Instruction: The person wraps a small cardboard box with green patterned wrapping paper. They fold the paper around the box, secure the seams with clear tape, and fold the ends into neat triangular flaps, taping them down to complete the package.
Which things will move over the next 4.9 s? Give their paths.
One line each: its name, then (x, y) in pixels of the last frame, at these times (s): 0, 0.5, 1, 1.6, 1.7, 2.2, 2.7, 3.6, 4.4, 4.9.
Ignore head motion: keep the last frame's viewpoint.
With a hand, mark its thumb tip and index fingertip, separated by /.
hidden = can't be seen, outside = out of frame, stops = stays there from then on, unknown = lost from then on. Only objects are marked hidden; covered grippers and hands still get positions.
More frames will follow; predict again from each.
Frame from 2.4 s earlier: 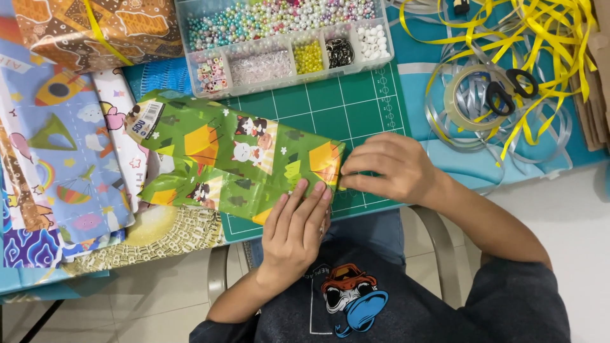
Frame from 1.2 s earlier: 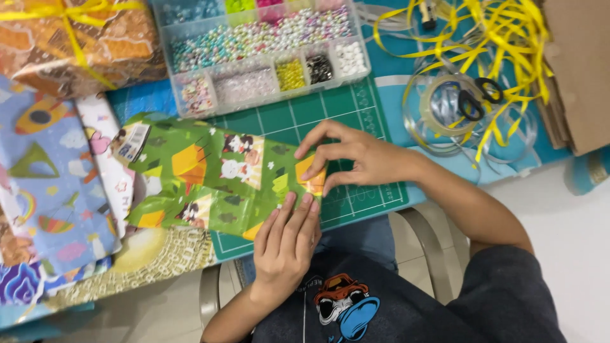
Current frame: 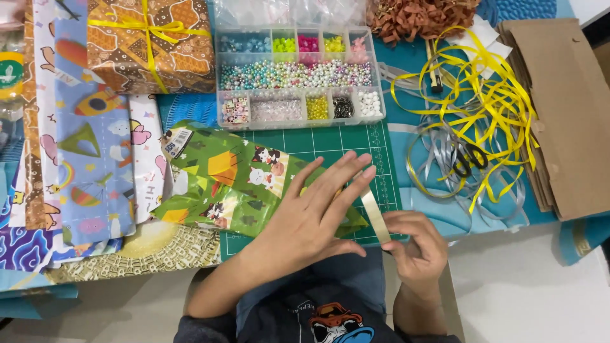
box in green wrapping paper: (257, 186) (260, 183) (260, 180) (261, 188) (260, 188) (264, 196) (277, 184) (273, 180) (270, 182) (269, 185)
roll of clear tape: (375, 215) (365, 197) (355, 213) (368, 233) (371, 244) (360, 260) (368, 253) (334, 221) (333, 220) (337, 217)
black-handled scissors: (463, 154) (463, 154) (463, 154) (463, 154) (463, 154) (463, 154) (463, 154) (485, 147) (401, 195) (450, 151)
left hand: (373, 255)/(370, 173) (371, 246)/(380, 192) (372, 244)/(388, 209) (389, 267)/(376, 182) (391, 288)/(378, 184) (380, 276)/(382, 187) (384, 276)/(392, 189) (354, 241)/(351, 156) (355, 239)/(354, 154) (359, 254)/(330, 149)
right hand: (384, 242)/(384, 228) (374, 236)/(377, 220) (373, 247)/(394, 206) (383, 205)/(378, 204) (380, 203)/(377, 204) (392, 181)/(388, 181) (455, 160)/(430, 126) (462, 167)/(481, 135) (407, 210)/(380, 192) (453, 169)/(459, 145)

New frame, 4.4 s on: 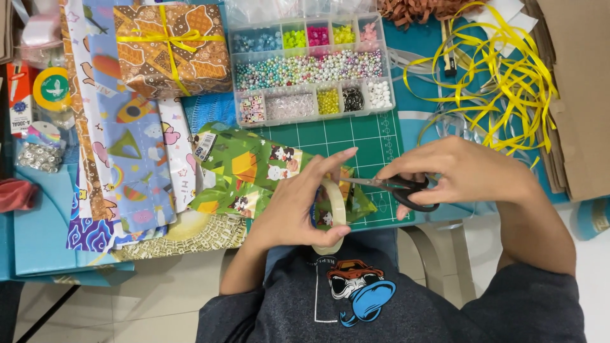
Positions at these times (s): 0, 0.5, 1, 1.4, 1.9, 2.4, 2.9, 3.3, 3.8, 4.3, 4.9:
roll of clear tape: (330, 215) (335, 212) (372, 178) (477, 127) stops
black-handled scissors: (396, 188) (456, 136) (449, 139) stops
left hand: (351, 230)/(351, 152) (356, 242)/(327, 150) (358, 227)/(327, 142) (359, 201)/(363, 160) (357, 192)/(373, 168) (354, 197)/(337, 155) (355, 220)/(346, 186) (353, 219)/(348, 186) (340, 224)/(352, 194) (343, 212)/(346, 198) (340, 214)/(342, 210)
right hand: (404, 199)/(379, 183) (459, 153)/(466, 129) (390, 215)/(386, 199) (456, 139)/(469, 122) (371, 184)/(375, 177) (376, 197)/(394, 196) (375, 211)/(384, 177) (373, 205)/(374, 196) (379, 219)/(368, 214) (358, 204)/(358, 204) (346, 192)/(355, 186)

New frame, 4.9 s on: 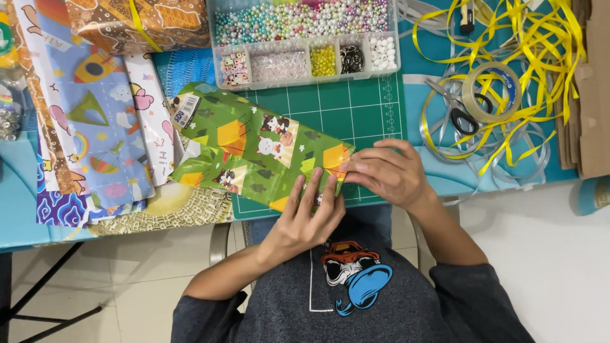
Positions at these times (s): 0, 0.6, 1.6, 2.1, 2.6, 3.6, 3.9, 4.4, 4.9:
box in green wrapping paper: (265, 154) (263, 158) (262, 158) (262, 158) (261, 157) (262, 160) (262, 161) (264, 174) (273, 145)
left hand: (335, 196)/(337, 191) (333, 197)/(334, 195) (333, 197)/(334, 196) (333, 200)/(335, 194) (333, 199)/(334, 195) (331, 202)/(336, 198) (335, 204)/(341, 194) (324, 243)/(309, 209) (315, 260)/(316, 228)
right hand: (342, 171)/(352, 164) (352, 182)/(359, 186) (345, 183)/(350, 184) (340, 180)/(341, 174) (333, 171)/(334, 145) (336, 180)/(349, 119) (346, 173)/(347, 129) (321, 148)/(313, 155) (351, 163)/(339, 124)

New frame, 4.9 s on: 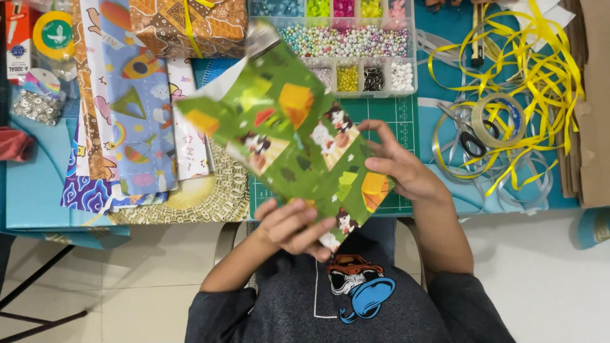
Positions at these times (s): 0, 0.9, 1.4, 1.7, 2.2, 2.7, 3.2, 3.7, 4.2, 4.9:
box in green wrapping paper: (297, 143) (332, 148) (332, 154) (330, 158) (325, 161) (324, 158) (324, 158) (324, 160) stops
left hand: (328, 256)/(331, 225) (274, 165)/(243, 123) (366, 185)/(350, 125) (373, 191)/(357, 119) (373, 198)/(377, 145) (351, 207)/(374, 159) (359, 208)/(382, 158) (371, 218)/(372, 145) (373, 212)/(369, 140) (368, 219)/(370, 142)
right hand: (369, 166)/(358, 130) (411, 182)/(441, 166) (405, 165)/(428, 147) (399, 163)/(417, 155) (379, 161)/(391, 149) (388, 200)/(394, 179) (362, 203)/(369, 174) (411, 190)/(407, 161) (415, 153)/(385, 152) (396, 164)/(376, 167)

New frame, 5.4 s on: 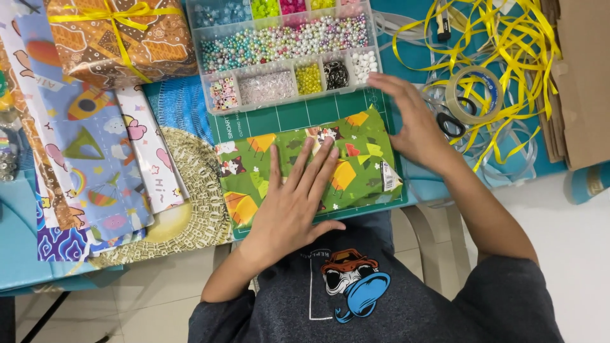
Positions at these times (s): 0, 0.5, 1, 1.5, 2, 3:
box in green wrapping paper: (305, 171) (310, 179) (309, 178) (304, 178) (305, 182) (300, 183)
left hand: (352, 229)/(339, 151) (351, 226)/(330, 147) (351, 226)/(329, 147) (349, 228)/(334, 152) (348, 228)/(334, 154) (339, 218)/(339, 179)
right hand: (384, 127)/(370, 81) (388, 125)/(377, 131) (356, 141)/(349, 125) (417, 162)/(407, 129) (383, 195)/(379, 204) (354, 175)/(368, 182)

